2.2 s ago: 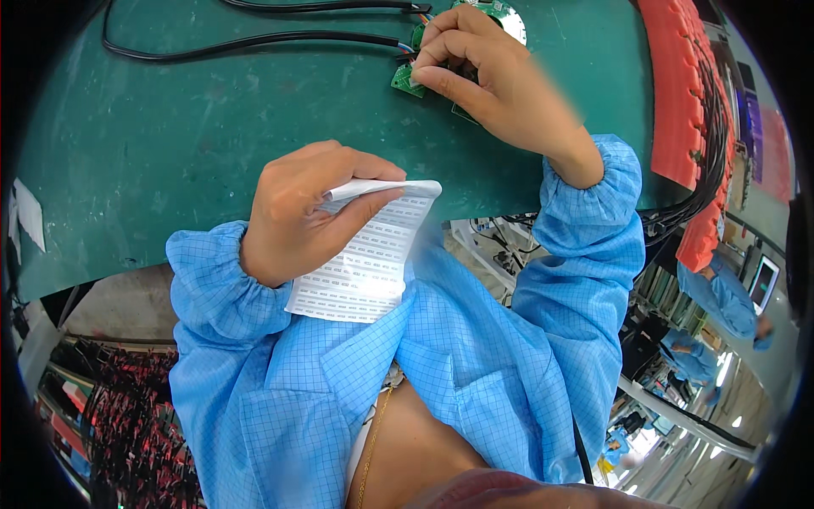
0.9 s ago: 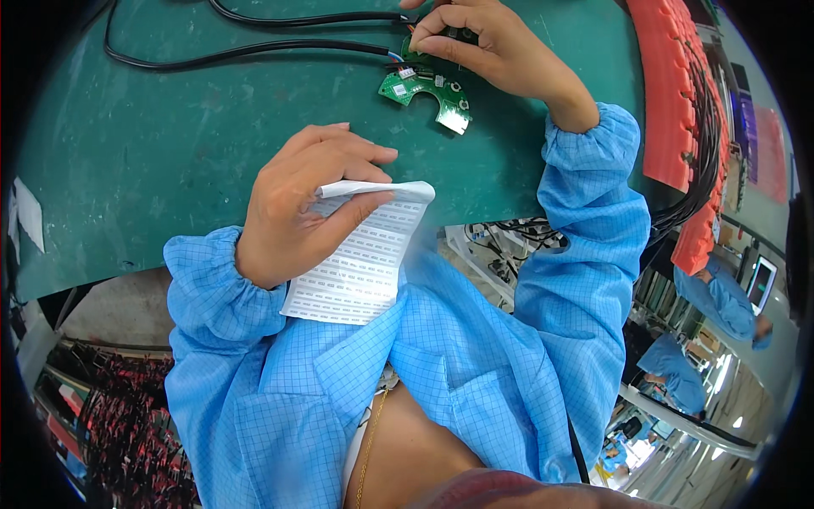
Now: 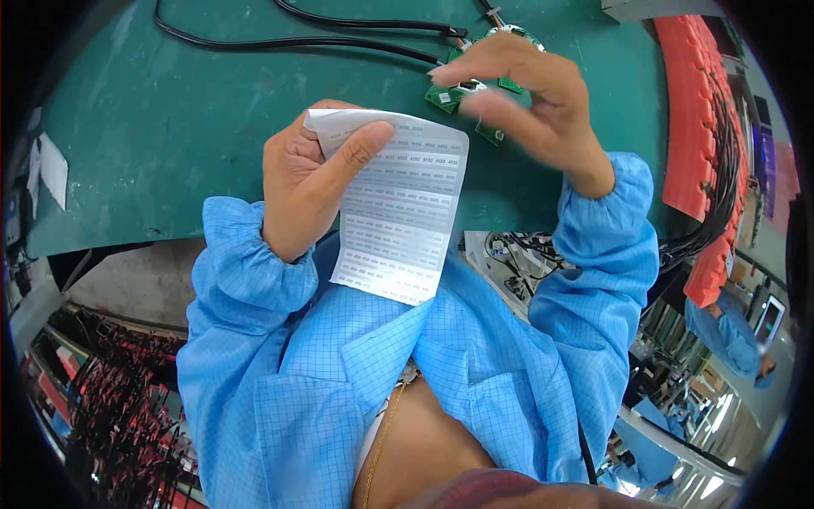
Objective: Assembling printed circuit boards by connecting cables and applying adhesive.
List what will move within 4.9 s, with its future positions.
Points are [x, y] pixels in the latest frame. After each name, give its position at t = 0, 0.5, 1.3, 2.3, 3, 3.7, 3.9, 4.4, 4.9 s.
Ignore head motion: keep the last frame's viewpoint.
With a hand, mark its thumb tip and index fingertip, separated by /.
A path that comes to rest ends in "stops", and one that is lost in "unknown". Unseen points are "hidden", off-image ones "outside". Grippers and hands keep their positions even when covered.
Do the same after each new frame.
white label sheet: [397, 204] [402, 193] [406, 199] [385, 206] [409, 173] [430, 120] [427, 119] [421, 122] [422, 132]
curved green circuit board with black cable: [468, 94] [468, 94] [468, 94] [474, 133] [497, 125] hidden hidden hidden [504, 83]
curved green circuit board with black cable: [516, 36] [516, 36] [516, 36] [509, 47] [507, 38] [512, 65] stops
left hand: [384, 135]/[384, 123] [389, 124]/[382, 112] [393, 137]/[388, 127] [434, 141]/[426, 132] [447, 124]/[452, 109] [426, 49]/[427, 36] [426, 47]/[422, 36] [435, 44]/[427, 40] [427, 61]/[419, 56]
right hand: [454, 99]/[440, 59] [423, 133]/[422, 106] [524, 32]/[520, 28] [510, 39]/[511, 34] [503, 37]/[505, 32] [459, 67]/[454, 26] [458, 60]/[459, 27] [456, 56]/[460, 45] outside

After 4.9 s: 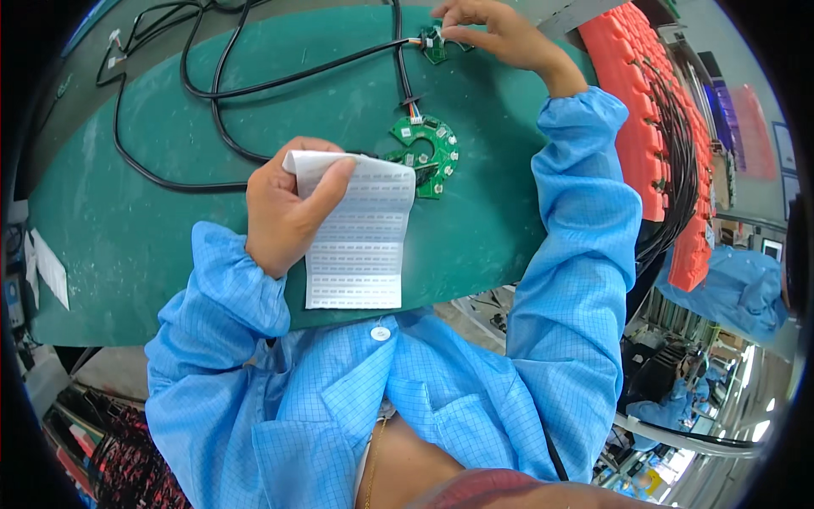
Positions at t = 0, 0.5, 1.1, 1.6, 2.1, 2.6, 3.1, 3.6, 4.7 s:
white label sheet: [357, 232] [361, 231] [364, 230] [364, 229] [130, 189] [77, 215] stops
curved green circuit board with black cable: [413, 165] [413, 165] [413, 165] [413, 165] [413, 165] [413, 165] outside outside outside
curved green circuit board with black cable: hidden hidden hidden hidden [382, 174] [382, 174] outside outside outside
curved green circuit board with black cable: [432, 132] [432, 132] [432, 132] [432, 132] [432, 132] [432, 132] [432, 132] [432, 147] [375, 1]
curved green circuit board with black cable: [439, 41] [452, 100] [452, 106] [449, 106] [454, 97] [457, 85] [458, 66] outside [293, 13]
left hand: [345, 169]/[340, 163] [342, 173]/[336, 164] [340, 168]/[335, 157] [343, 166]/[337, 157] [78, 198]/[78, 184] [299, 185]/[308, 135] [315, 25]/[348, 43] [332, 35]/[340, 15] [315, 25]/[325, 1]
right hand: [453, 34]/[450, 27] [454, 95]/[452, 91] [453, 107]/[454, 101] [450, 106]/[451, 99] [452, 104]/[458, 72] [455, 85]/[462, 72] [482, 74]/[475, 43] [423, 146]/[441, 117] unknown

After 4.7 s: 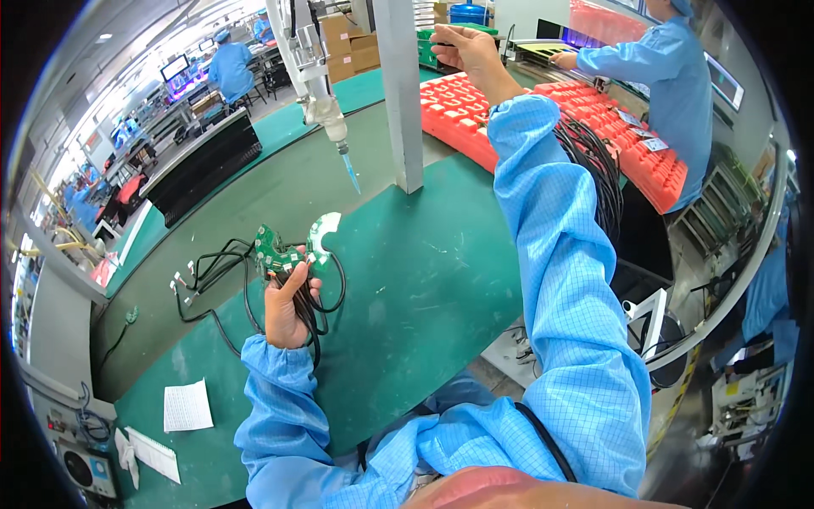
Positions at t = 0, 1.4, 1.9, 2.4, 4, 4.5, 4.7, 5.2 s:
curved green circuit board with black cable: [266, 248] [260, 250] [253, 252] [255, 243] [248, 270] [275, 253] stops
curved green circuit board with black cable: [275, 258] [271, 260] [263, 261] [275, 248] [259, 247] [296, 236] [289, 236] [288, 230]
curved green circuit board with black cable: [319, 237] [307, 234] [300, 235] [304, 217] [316, 231] [352, 263] [356, 282] [352, 284]
curved green circuit board with black cable: [287, 261] [282, 261] [276, 262] [286, 250] [291, 255] [305, 252] [313, 243] [312, 248]
short white ribbon cable: hidden hidden hidden hidden [317, 234] [357, 260] [363, 280] [361, 286]
short white ribbon cable: hidden hidden hidden hidden [307, 193] [310, 198] [317, 232] [304, 257]
left hand: [301, 263]/[298, 246] [298, 267]/[291, 250] [293, 265]/[286, 247] [303, 252]/[292, 233] [320, 263]/[306, 249] [329, 266]/[332, 262] [333, 268]/[327, 263] [328, 268]/[315, 262]
right hand: [436, 26]/[434, 28] [452, 13]/outside [457, 8]/outside [472, 29]/[500, 3] [326, 214]/[291, 177] [325, 197]/[331, 124] [321, 210]/[311, 137] [316, 237]/[290, 202]

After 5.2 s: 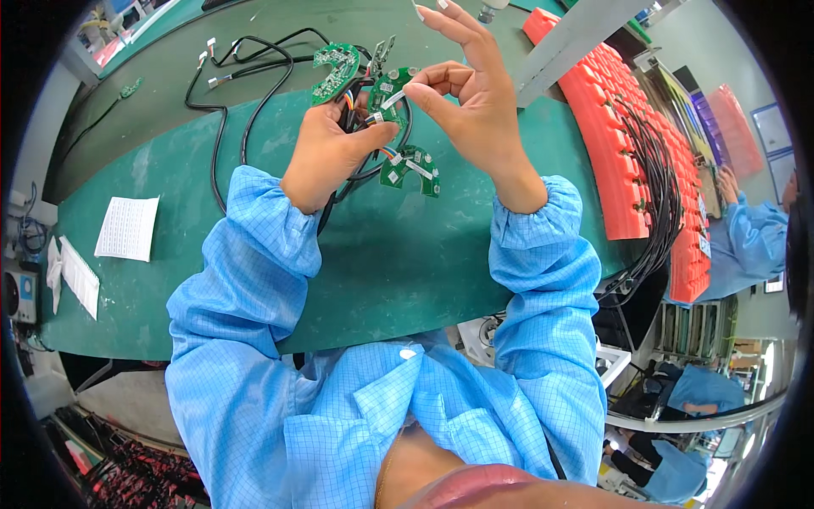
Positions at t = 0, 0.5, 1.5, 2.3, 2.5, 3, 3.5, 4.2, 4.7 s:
curved green circuit board with black cable: [337, 67] [339, 75] [397, 117] [382, 68] [352, 57] [378, 59] stops
curved green circuit board with black cable: [380, 56] [381, 62] [409, 117] [396, 89] [390, 55] [401, 74] [403, 77] [397, 78] [397, 79]
curved green circuit board with black cable: [413, 163] [412, 171] [400, 219] [398, 176] [391, 181] [400, 194] [397, 194] [400, 195] [402, 198]
curved green circuit board with black cable: [388, 93] [388, 101] [411, 165] [379, 154] [380, 111] [394, 130] [388, 132] [393, 134] [394, 134]
short white ribbon cable: [420, 169] [418, 177] [399, 223] [402, 179] [396, 191] [406, 205] stops
short white ribbon cable: [393, 99] [395, 106] [414, 164] hidden hidden hidden hidden hidden hidden
short white ribbon cable: [415, 6] [412, 15] hidden hidden [474, 5] [407, 87] [441, 60] [399, 90] [398, 91]
short white ribbon cable: hidden hidden hidden hidden hidden [444, 11] [440, 14] [435, 20] [429, 18]
left hand: [396, 127]/[378, 111] [395, 139]/[384, 114] [393, 138]/[393, 165] [369, 119]/[379, 102] [375, 96]/[367, 94] [396, 117]/[387, 100] [392, 114]/[384, 106] [396, 116]/[388, 98] [396, 120]/[386, 108]
right hand: [415, 85]/[438, 22] [415, 84]/[431, 26] [421, 84]/[445, 1] [435, 99]/[464, 6] [480, 52]/[517, 1] [430, 90]/[445, 21] [466, 55]/[500, 7] [415, 82]/[440, 19] [411, 90]/[427, 26]

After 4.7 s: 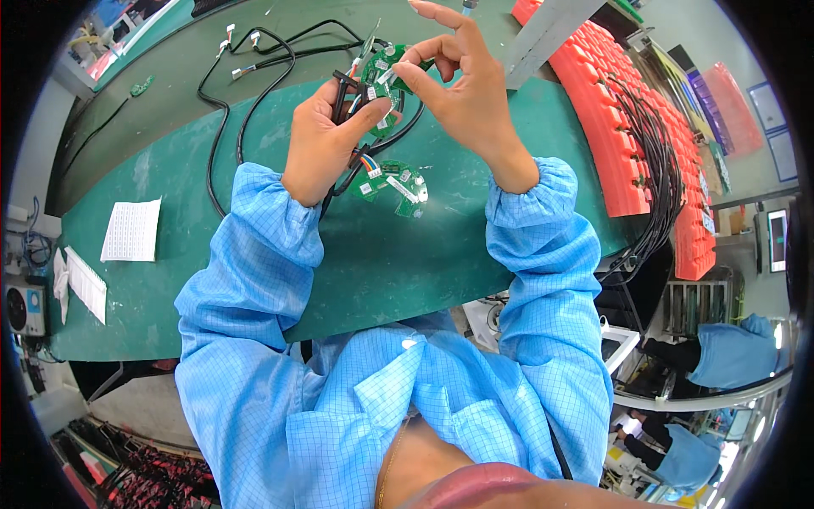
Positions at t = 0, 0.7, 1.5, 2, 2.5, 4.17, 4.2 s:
curved green circuit board with black cable: [369, 48] [435, 97] [391, 77] [392, 79] [372, 76] [727, 102] [740, 100]
curved green circuit board with black cable: [385, 65] [448, 142] [424, 123] [426, 126] [394, 122] [734, 127] [743, 123]
curved green circuit board with black cable: [398, 179] [395, 221] [391, 203] [392, 207] [376, 204] [751, 169] [759, 169]
curved green circuit board with black cable: [387, 118] [396, 177] [384, 153] [385, 157] [365, 147] [734, 159] [743, 165]
short white ribbon cable: [402, 190] [401, 233] [397, 213] [398, 217] [379, 210] hidden hidden
short white ribbon cable: [387, 75] [443, 138] [414, 120] [417, 124] hidden hidden hidden
short white ribbon cable: [412, 4] [408, 41] [403, 81] [402, 84] hidden hidden hidden
left hand: [387, 104]/[377, 94] [420, 146]/[419, 118] [400, 113]/[407, 100] [404, 117]/[409, 105] [374, 109]/[374, 100] [460, 154]/[513, 110] [439, 157]/[488, 120]
right hand: [400, 74]/[411, 11] [431, 36]/outside [419, 67]/[425, 63] [415, 68]/[426, 66] [395, 66]/[411, 46] [741, 152]/[706, 133] [759, 167]/[725, 146]

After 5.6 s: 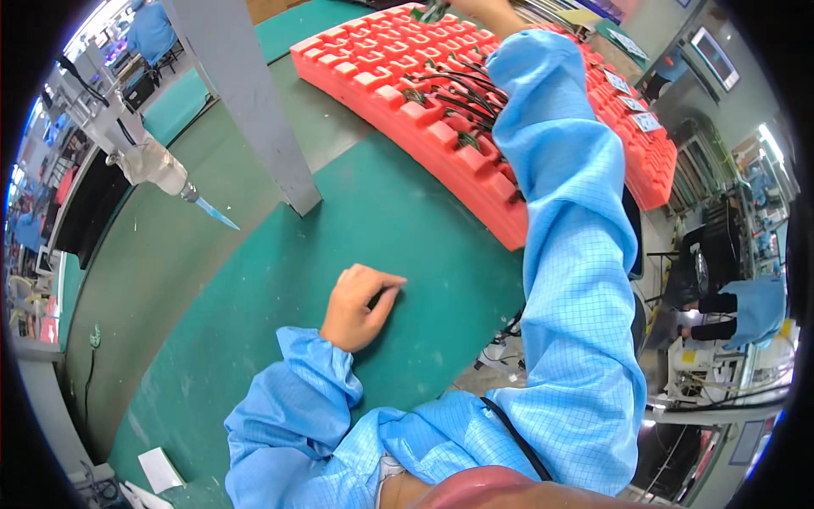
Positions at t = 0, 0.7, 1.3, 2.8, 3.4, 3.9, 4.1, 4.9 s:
left hand: [391, 291]/[398, 283] [397, 294]/[405, 284] [400, 295]/[408, 284] [393, 301]/[401, 289] [395, 298]/[405, 287] [395, 302]/[403, 290] [401, 301]/[410, 290] [420, 283]/[424, 276]
right hand: outside [406, 26]/[398, 14] [392, 26]/[383, 29] [413, 54]/[418, 45] [470, 11]/[472, 5] [452, 20]/[457, 23] [449, 38]/[459, 38] [398, 49]/[408, 49]

